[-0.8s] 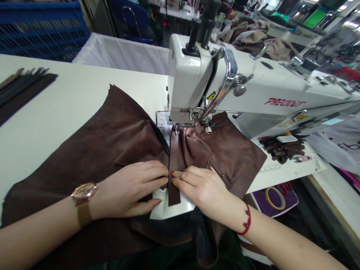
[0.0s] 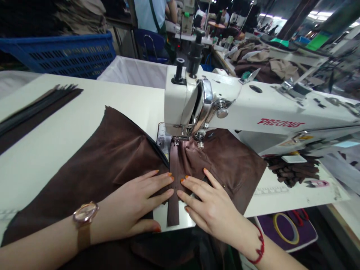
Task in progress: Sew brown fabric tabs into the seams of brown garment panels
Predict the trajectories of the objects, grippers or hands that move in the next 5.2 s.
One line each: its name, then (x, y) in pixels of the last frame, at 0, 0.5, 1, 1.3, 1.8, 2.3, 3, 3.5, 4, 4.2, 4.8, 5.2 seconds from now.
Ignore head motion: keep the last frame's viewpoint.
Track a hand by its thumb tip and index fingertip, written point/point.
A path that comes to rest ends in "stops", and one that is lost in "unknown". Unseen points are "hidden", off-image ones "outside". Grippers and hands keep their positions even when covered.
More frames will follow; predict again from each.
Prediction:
brown garment panel: (152, 173) (157, 169) (155, 160) (153, 151) (151, 141) (148, 138) (144, 137) (143, 135) (144, 134) (141, 140) (148, 174) (158, 167)
left hand: (158, 224)/(175, 194) (158, 218)/(175, 192) (161, 195)/(176, 175) (161, 182)/(176, 164) (164, 167)/(175, 153) (165, 162)/(176, 149) (164, 161)/(176, 148) (163, 159)/(176, 147) (164, 159)/(176, 146) (169, 164)/(177, 149) (172, 154)/(175, 150) (166, 160)/(175, 148)
right hand: (188, 207)/(178, 194) (188, 205)/(179, 193) (189, 184)/(178, 176) (188, 173)/(178, 166) (188, 159)/(178, 153) (190, 157)/(179, 151) (189, 158)/(182, 154) (190, 157)/(183, 153) (202, 166)/(198, 157) (210, 166)/(205, 153) (184, 154)/(180, 151) (188, 152)/(181, 149)

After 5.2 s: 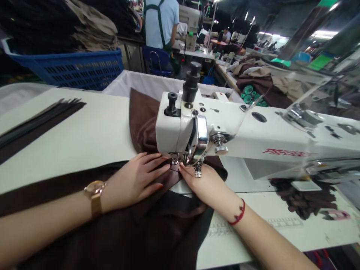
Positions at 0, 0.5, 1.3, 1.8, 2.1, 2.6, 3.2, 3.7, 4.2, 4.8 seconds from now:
brown garment panel: (152, 191) (161, 191) (163, 190) (163, 188) (164, 188) (164, 188) (153, 196) (172, 210) (173, 193) (172, 192)
left hand: (162, 183)/(172, 168) (169, 188)/(173, 167) (168, 182)/(172, 166) (168, 179)/(171, 165) (169, 180)/(171, 166) (171, 179)/(173, 168) (150, 166)/(151, 159) outside/(168, 262) outside (136, 239)/(150, 228)
right hand: (186, 173)/(179, 170) (188, 171)/(179, 171) (192, 170)/(187, 176) (192, 168)/(185, 174) (192, 167)/(185, 173) (192, 168)/(186, 175) (187, 176)/(184, 174) (197, 201)/(195, 190) (200, 176)/(198, 178) (180, 252)/(170, 217)

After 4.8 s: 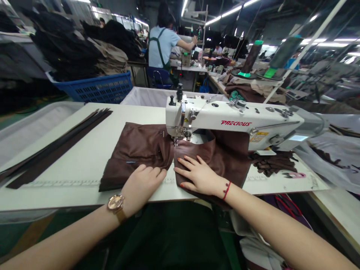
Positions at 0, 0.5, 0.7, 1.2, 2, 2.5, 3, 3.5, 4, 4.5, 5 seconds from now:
brown garment panel: (174, 154) (179, 157) (179, 155) (177, 155) (176, 158) (173, 158) (172, 153) (169, 145) (166, 141) (168, 142) (168, 154)
left hand: (156, 176)/(163, 173) (166, 174)/(173, 174) (166, 170)/(173, 168) (166, 169)/(174, 168) (172, 188)/(176, 180) (167, 178)/(174, 168) (168, 172)/(175, 162) (170, 160)/(175, 151) (173, 149)/(175, 144) (134, 157)/(148, 147) (147, 183)/(163, 173)
right hand: (181, 185)/(174, 169) (180, 188)/(175, 177) (179, 188)/(174, 178) (179, 188)/(174, 178) (180, 184)/(176, 175) (181, 184)/(176, 175) (180, 177)/(175, 168) (180, 163)/(175, 156) (180, 152)/(176, 147) (207, 167)/(196, 162) (195, 187)/(191, 184)

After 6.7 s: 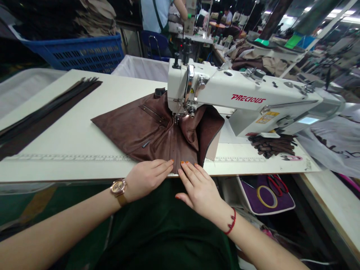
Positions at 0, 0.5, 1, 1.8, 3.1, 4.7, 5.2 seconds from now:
brown garment panel: (166, 135) (166, 135) (165, 132) (165, 119) (158, 96) hidden (137, 120)
left hand: (165, 174)/(174, 168) (165, 175)/(175, 169) (163, 187)/(175, 169) (167, 163)/(175, 149) (172, 132)/(176, 124) unknown
right hand: (177, 195)/(179, 171) (176, 191)/(178, 170) (174, 191)/(175, 171) (174, 166)/(176, 150) (178, 129)/(179, 126) (257, 163)/(252, 156) (291, 152)/(284, 149)

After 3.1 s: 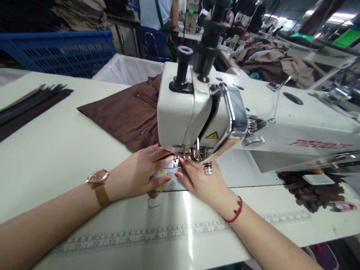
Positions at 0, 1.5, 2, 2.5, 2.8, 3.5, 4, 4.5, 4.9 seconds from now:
brown garment panel: (146, 120) hidden (98, 182) (44, 212) (20, 231) outside outside (68, 181) (87, 160)
small brown fabric tab: hidden hidden hidden (351, 190) (259, 218) outside (138, 267) (169, 162) (171, 159)
right hand: (178, 173)/(180, 163) (319, 251)/(305, 232) (355, 211)/(336, 200) (358, 201)/(344, 199) (292, 237)/(268, 221) outside/(164, 251) outside/(150, 268) (176, 188)/(176, 183) (175, 185)/(175, 175)

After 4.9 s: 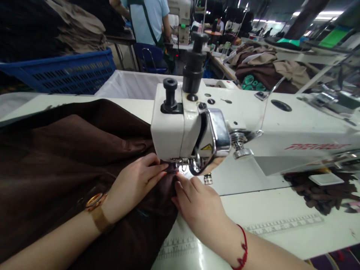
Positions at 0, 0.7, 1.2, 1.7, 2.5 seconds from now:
brown garment panel: (90, 176) (89, 179) (78, 191) (90, 177) (91, 177)
left hand: (164, 172)/(168, 169) (164, 190)/(174, 175) (164, 191)/(176, 176) (166, 184)/(175, 170) (168, 189)/(176, 176)
right hand: (178, 194)/(177, 185) (180, 192)/(178, 187) (181, 195)/(180, 187) (191, 180)/(189, 180) (202, 163)/(202, 175)

